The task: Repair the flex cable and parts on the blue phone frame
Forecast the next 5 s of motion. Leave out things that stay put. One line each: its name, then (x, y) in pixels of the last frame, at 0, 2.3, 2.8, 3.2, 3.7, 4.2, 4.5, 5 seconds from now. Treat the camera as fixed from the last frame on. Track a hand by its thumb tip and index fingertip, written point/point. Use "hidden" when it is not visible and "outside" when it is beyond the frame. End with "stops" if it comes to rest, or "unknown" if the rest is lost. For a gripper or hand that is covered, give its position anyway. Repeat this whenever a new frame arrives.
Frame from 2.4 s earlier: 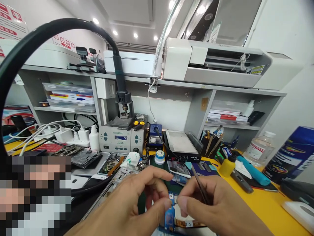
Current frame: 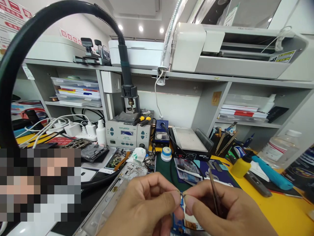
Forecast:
blue phone frame: (186, 220) (186, 220) (186, 220) (186, 220) (201, 220) (197, 216) (193, 211) (189, 209)
metal tweezers: hidden hidden hidden hidden (204, 190) (203, 198) outside outside

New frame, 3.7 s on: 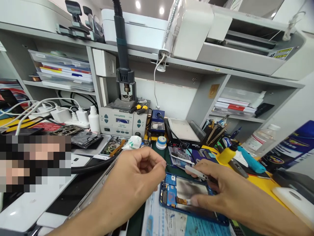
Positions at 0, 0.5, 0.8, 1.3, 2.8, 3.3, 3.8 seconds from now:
blue phone frame: (189, 198) (187, 194) (184, 191) (180, 189) hidden hidden (177, 191)
metal tweezers: (196, 173) (195, 180) (176, 214) (172, 211) hidden hidden (177, 198)
left hand: (166, 165)/(164, 172) (163, 169)/(162, 176) (166, 167)/(165, 177) (167, 168)/(166, 179) (169, 164)/(168, 175) stops
right hand: (191, 194)/(190, 183) (192, 207)/(191, 197) (187, 222)/(183, 232) (184, 220)/(182, 226) unknown

